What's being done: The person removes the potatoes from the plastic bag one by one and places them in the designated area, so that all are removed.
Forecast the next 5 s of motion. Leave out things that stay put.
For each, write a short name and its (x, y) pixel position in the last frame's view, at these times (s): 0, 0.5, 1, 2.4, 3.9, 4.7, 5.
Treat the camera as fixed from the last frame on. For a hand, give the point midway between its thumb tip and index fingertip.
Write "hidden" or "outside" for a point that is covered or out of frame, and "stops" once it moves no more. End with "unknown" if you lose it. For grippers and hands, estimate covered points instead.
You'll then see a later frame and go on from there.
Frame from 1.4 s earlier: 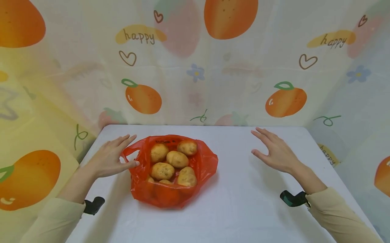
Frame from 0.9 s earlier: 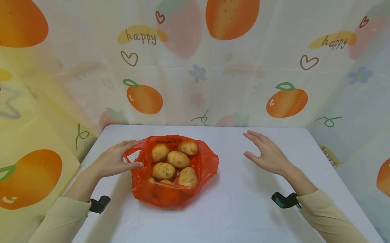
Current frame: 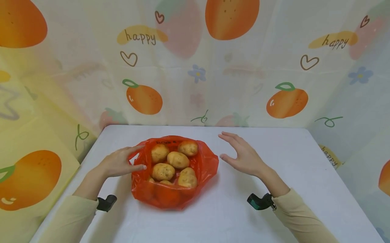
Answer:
left hand: (142, 156) (141, 157) (141, 157) (138, 157) (136, 158) stops
right hand: (216, 146) (205, 146) (192, 151) (183, 169) (182, 176) stops

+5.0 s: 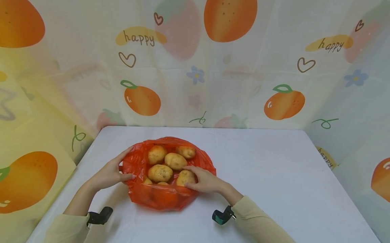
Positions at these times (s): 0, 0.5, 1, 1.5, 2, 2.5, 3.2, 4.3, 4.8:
yellow potato: (186, 180) (186, 180) (187, 178) (187, 173) (192, 161) (199, 150) (210, 140) (223, 142) (226, 144)
right hand: (180, 175) (180, 177) (180, 176) (182, 168) (188, 157) (196, 146) (209, 135) (220, 137) (224, 137)

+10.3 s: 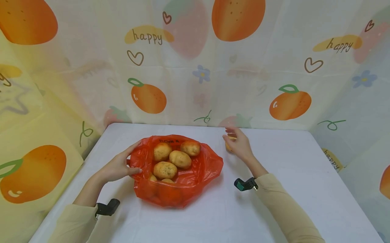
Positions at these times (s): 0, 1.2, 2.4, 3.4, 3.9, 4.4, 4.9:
right hand: (221, 131) (185, 153) (172, 176) (166, 184) stops

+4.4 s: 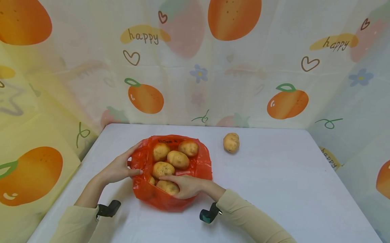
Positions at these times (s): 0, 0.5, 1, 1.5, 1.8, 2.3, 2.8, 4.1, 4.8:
large yellow potato: (168, 188) (170, 187) (173, 185) (176, 179) (177, 175) (180, 165) (189, 155) (225, 136) (240, 133)
right hand: (162, 187) (164, 186) (168, 183) (170, 176) (171, 172) (174, 163) (184, 152) (222, 132) (237, 130)

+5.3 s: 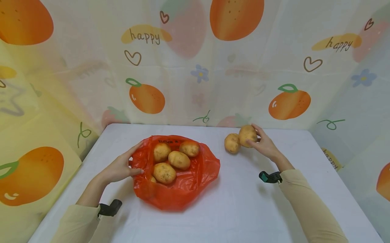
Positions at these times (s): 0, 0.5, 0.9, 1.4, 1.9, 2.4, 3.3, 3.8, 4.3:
large yellow potato: (247, 136) (250, 141) (250, 143) stops
right hand: (245, 132) (248, 136) (248, 139) (246, 140) (246, 140) (246, 140) (246, 140) (249, 136) (244, 131)

